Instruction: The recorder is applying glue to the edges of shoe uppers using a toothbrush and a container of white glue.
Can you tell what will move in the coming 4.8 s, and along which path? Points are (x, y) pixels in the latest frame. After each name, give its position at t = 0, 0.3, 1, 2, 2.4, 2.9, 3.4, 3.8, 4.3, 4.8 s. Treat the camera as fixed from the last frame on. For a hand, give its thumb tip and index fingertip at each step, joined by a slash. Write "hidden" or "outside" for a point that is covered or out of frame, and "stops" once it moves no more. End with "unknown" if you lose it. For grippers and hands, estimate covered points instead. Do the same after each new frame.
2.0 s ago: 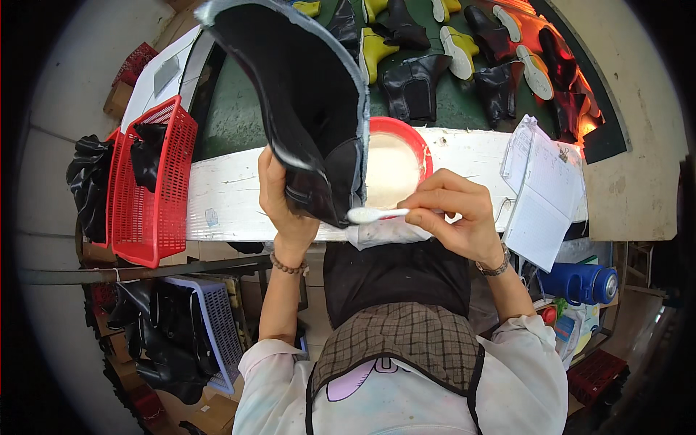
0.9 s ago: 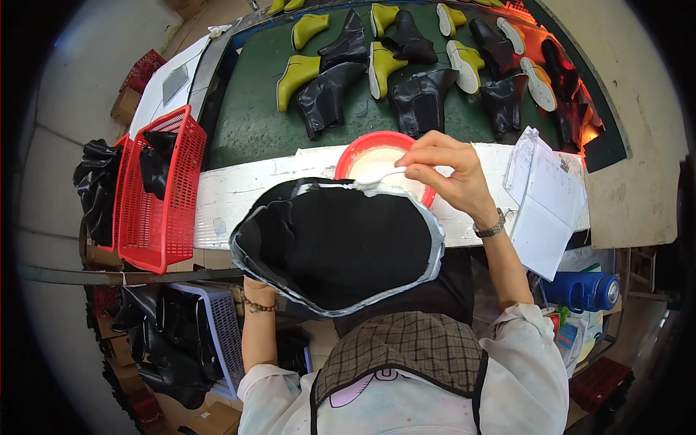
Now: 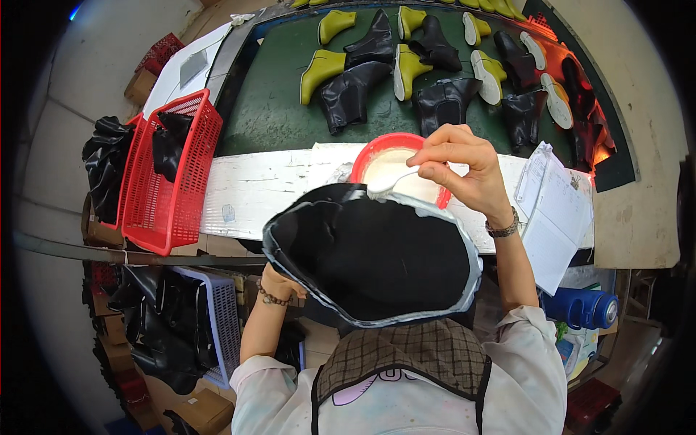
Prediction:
white toothbrush: (407, 174) (391, 176) (414, 149) (470, 155) (470, 150) (463, 152) (476, 137) (325, 162) (381, 145) (425, 175)
black shoe upper: (370, 257) (390, 270) (368, 239) (276, 102) stops
black shoe upper: (170, 144) (170, 144) (170, 144) (158, 143) (154, 179) (140, 224) (115, 186) (305, 300) (350, 250) (334, 238)
left hand: (315, 285)/(305, 214) (321, 288)/(340, 237) (317, 281)/(339, 240) (178, 152)/(180, 153) (179, 187)/(178, 177) (172, 218)/(170, 217) (89, 216)/(88, 215) (312, 171)/(333, 189) (341, 298)/(354, 208) (340, 233)/(335, 220)
right hand: (420, 175)/(416, 164) (409, 177)/(404, 165) (424, 153)/(423, 143) (472, 165)/(466, 167) (471, 162)/(466, 164) (465, 162)/(460, 163) (472, 149)/(470, 143) (315, 206)/(304, 172) (364, 189)/(374, 181) (437, 178)/(437, 172)

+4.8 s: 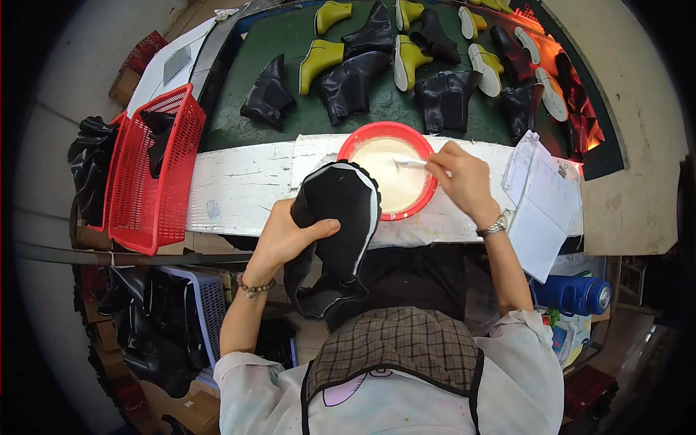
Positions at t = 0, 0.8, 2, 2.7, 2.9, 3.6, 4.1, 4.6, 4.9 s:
white toothbrush: (420, 165) (407, 165) (409, 145) (417, 121) (419, 154) (399, 191) (410, 168) (397, 154) (419, 164)
black shoe upper: (332, 231) (331, 210) (290, 147) (370, 176) (338, 159) (306, 125) (309, 139) (318, 209) (313, 210)
left hand: (336, 226)/(330, 212) (331, 194)/(329, 186) (320, 205)/(258, 150) (344, 244)/(322, 174) (341, 229)/(298, 160) (329, 193)/(259, 144) (294, 198)/(268, 162) (265, 264)/(266, 217) (242, 241)/(252, 204)
right hand: (432, 168)/(432, 162) (419, 169)/(416, 161) (415, 158)/(420, 146) (431, 126)/(432, 118) (434, 158)/(435, 149) (413, 196)/(412, 180) (419, 169)/(421, 165) (411, 158)/(408, 146) (430, 167)/(428, 157)

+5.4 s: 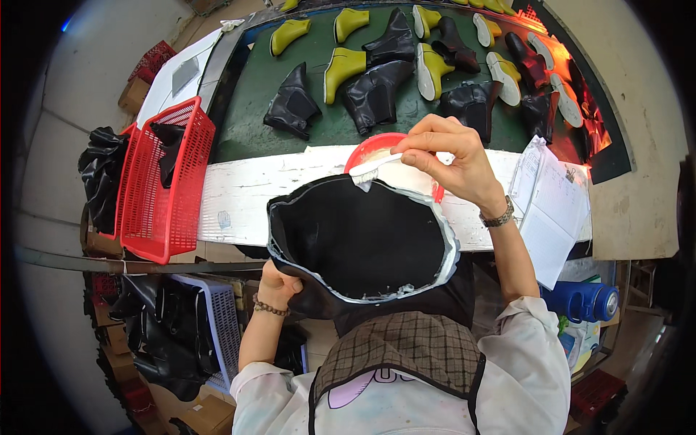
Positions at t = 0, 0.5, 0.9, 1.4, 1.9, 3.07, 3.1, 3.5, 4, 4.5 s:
white toothbrush: (389, 160) (396, 163) (425, 177) (403, 173) (379, 174) (369, 184) (368, 195) (394, 121) (454, 131) (475, 160)
black shoe upper: (361, 239) (364, 241) (336, 226) (342, 230) (378, 255) (297, 156) (296, 157) (319, 173) (260, 179) (292, 44)
left hand: (280, 260)/(290, 220) (307, 254)/(320, 212) (284, 276)/(303, 240) (276, 266)/(309, 228) (310, 282)/(345, 243) (306, 220)/(294, 191) (303, 220)/(292, 190) (317, 236)/(316, 212) (273, 219)/(254, 195) (283, 65)/(282, 45)
right hand: (406, 162)/(401, 152) (414, 167)/(411, 156) (433, 172)/(435, 168) (421, 174)/(419, 165) (398, 169)/(396, 159) (389, 186)/(388, 172) (386, 197)/(385, 184) (395, 137)/(398, 118) (439, 152)/(457, 134) (453, 177)/(477, 163)

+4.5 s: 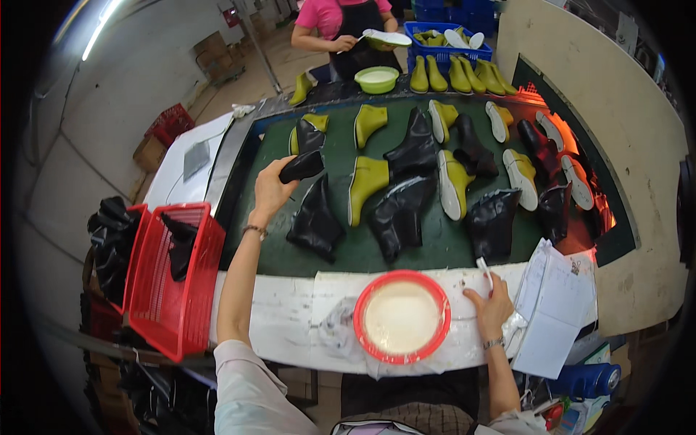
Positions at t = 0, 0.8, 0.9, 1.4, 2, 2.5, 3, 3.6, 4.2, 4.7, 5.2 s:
white toothbrush: (487, 275) (492, 273) (491, 274) (485, 274) (437, 299) (439, 312) (412, 335) (425, 311) (444, 301) (395, 338) (414, 297)
black shoe upper: (306, 154) (329, 150) stops
black shoe upper: (179, 256) (176, 251) (175, 256) (114, 268) (295, 328) (304, 353) (342, 372) (303, 329) (283, 328) (334, 321) (346, 328)
left hand: (297, 179)/(295, 157) (181, 226)/(173, 217) (200, 246)/(192, 232) (110, 261)/(107, 245) (321, 319)/(277, 277) (310, 345)/(302, 317) (346, 361)/(340, 342) (319, 339)/(274, 290) (285, 363)/(280, 332) (331, 363)/(329, 344) (338, 375)/(331, 358)
right hand: (465, 294)/(488, 276) (491, 277)/(495, 284) (490, 277)/(494, 288) (482, 280)/(489, 278) (447, 305)/(446, 297) (447, 316)/(451, 308) (426, 337)/(424, 329) (434, 309)/(435, 306) (459, 306)/(460, 301) (410, 343)/(410, 336) (428, 304)/(429, 293)

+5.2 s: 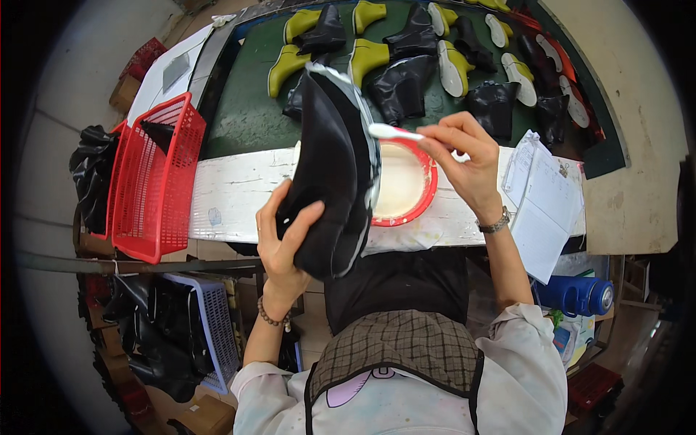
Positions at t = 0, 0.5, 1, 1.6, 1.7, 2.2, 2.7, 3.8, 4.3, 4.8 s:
white toothbrush: (409, 135) (378, 211) (413, 165) (404, 173) (391, 171) (389, 178) (377, 188) (454, 140) (462, 148) (456, 142)
black shoe upper: (335, 174) (311, 131) (289, 205) (320, 224) (336, 231) (362, 232) (375, 248) (246, 89) (267, 54) (267, 54)
left hand: (327, 233)/(318, 202) (311, 183)/(298, 153) (261, 244)/(259, 237) (267, 256)/(270, 229) (283, 265)/(288, 224) (309, 265)/(325, 234) (317, 277)/(340, 241) (234, 109)/(232, 93) (173, 81)/(176, 69) (134, 154)/(129, 149)
right hand: (424, 144)/(425, 131) (397, 215)/(397, 200) (428, 166)/(430, 159) (419, 176)/(418, 164) (407, 174)/(405, 161) (409, 176)/(409, 164) (397, 186)/(393, 169) (456, 156)/(454, 155) (464, 161)/(462, 159) (456, 158)/(455, 155)

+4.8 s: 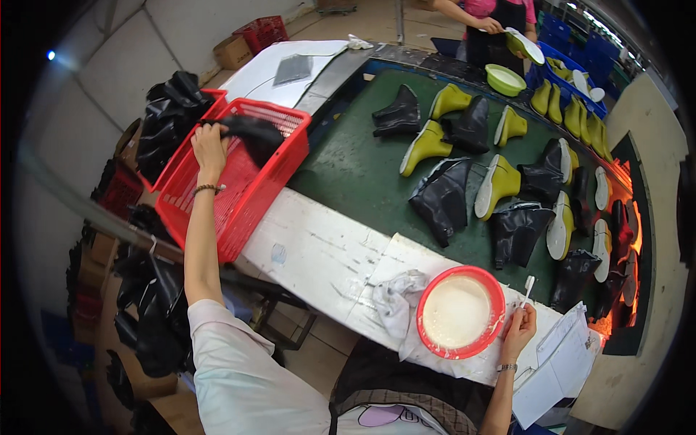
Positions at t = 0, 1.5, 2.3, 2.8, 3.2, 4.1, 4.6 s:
white toothbrush: (526, 295) (480, 326) (486, 327) (410, 359) (479, 319) (499, 322) (455, 360)
black shoe upper: (253, 136) (381, 344) (418, 293) (410, 279) (396, 284) (420, 287) (348, 236)
left hand: (226, 137)/(223, 129) (387, 337)/(388, 320) (408, 268)/(409, 256) (412, 351)/(388, 265) (385, 343)/(360, 278) (390, 359)/(386, 303) (376, 319)/(359, 283)
right hand: (519, 309)/(520, 305) (487, 332)/(492, 323) (436, 351)/(459, 318) (408, 351)/(411, 330) (483, 321)/(488, 311) (503, 333)/(510, 324) (464, 366)/(473, 357)

